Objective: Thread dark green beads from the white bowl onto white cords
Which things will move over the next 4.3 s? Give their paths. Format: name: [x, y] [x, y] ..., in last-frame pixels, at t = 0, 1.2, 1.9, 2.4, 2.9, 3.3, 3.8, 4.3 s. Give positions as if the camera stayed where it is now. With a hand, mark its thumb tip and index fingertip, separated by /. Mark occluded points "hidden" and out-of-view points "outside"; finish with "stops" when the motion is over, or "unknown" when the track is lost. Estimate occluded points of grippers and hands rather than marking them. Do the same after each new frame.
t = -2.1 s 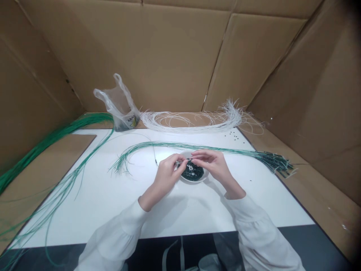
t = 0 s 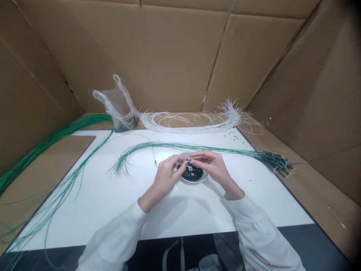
left hand: [186, 163]/[186, 165] [182, 162]/[183, 156] [179, 159]/[181, 156] [178, 159]/[179, 154] [179, 155]/[182, 157] [184, 160]/[187, 164] [186, 162]/[192, 165] [187, 163]/[192, 165]
right hand: [192, 163]/[190, 157] [193, 161]/[192, 156] [192, 169]/[189, 169] [191, 173]/[192, 177] [194, 172]/[191, 175] [194, 162]/[193, 161] [195, 158]/[195, 156] [196, 158]/[194, 156]

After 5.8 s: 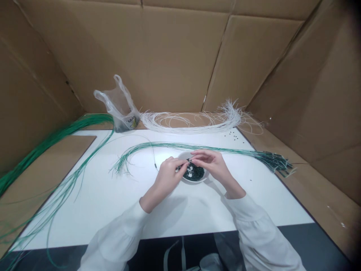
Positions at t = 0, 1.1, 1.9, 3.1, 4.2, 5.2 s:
left hand: [187, 165]/[190, 167] [183, 163]/[189, 157] [185, 160]/[188, 161] [186, 162]/[188, 163] stops
right hand: [193, 162]/[191, 155] [193, 163]/[189, 154] [193, 170]/[191, 173] [195, 163]/[196, 160] [194, 164]/[196, 161] [192, 164]/[193, 162]

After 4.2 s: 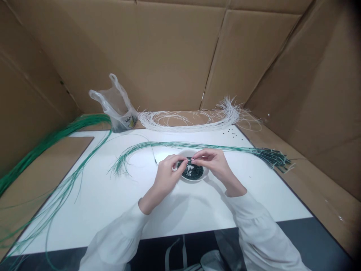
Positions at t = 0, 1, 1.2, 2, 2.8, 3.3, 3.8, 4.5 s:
left hand: [186, 162]/[188, 164] [185, 163]/[187, 164] [185, 163]/[188, 164] [185, 162]/[188, 163] [186, 162]/[188, 163] [177, 162]/[183, 151] [183, 161]/[185, 155] [189, 163]/[190, 162]

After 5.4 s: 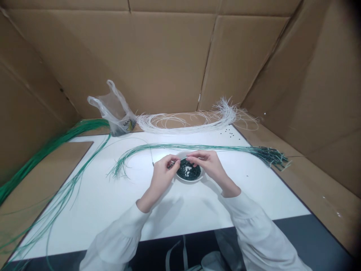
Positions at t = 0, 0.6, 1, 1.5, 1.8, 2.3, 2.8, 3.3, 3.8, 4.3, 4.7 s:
right hand: [188, 159]/[187, 158] [190, 156]/[190, 158] [195, 149]/[188, 152] [188, 159]/[184, 162] [187, 163]/[180, 160] [187, 160]/[187, 162] [184, 160]/[185, 161] [184, 160]/[181, 162] stops

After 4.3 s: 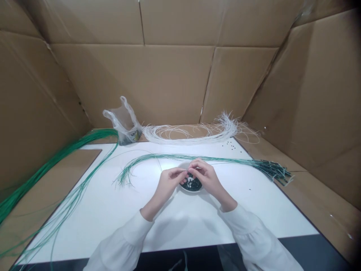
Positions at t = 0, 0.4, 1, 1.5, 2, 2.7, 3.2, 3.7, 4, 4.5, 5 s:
left hand: [188, 173]/[189, 174] [187, 173]/[187, 173] [186, 174]/[188, 173] [187, 174]/[188, 173] [185, 174]/[186, 169] [188, 180]/[192, 176] [188, 178]/[192, 178] [182, 172]/[186, 173] [183, 174]/[186, 173] [179, 178]/[180, 164] [167, 172]/[173, 165]
right hand: [190, 169]/[189, 172] [190, 169]/[189, 174] [188, 169]/[188, 172] [188, 169]/[188, 173] [188, 168]/[188, 172] [193, 177]/[195, 182] [194, 181]/[193, 182] [191, 172]/[187, 172] [191, 172]/[185, 170] [199, 165]/[195, 165] [208, 159]/[203, 157]

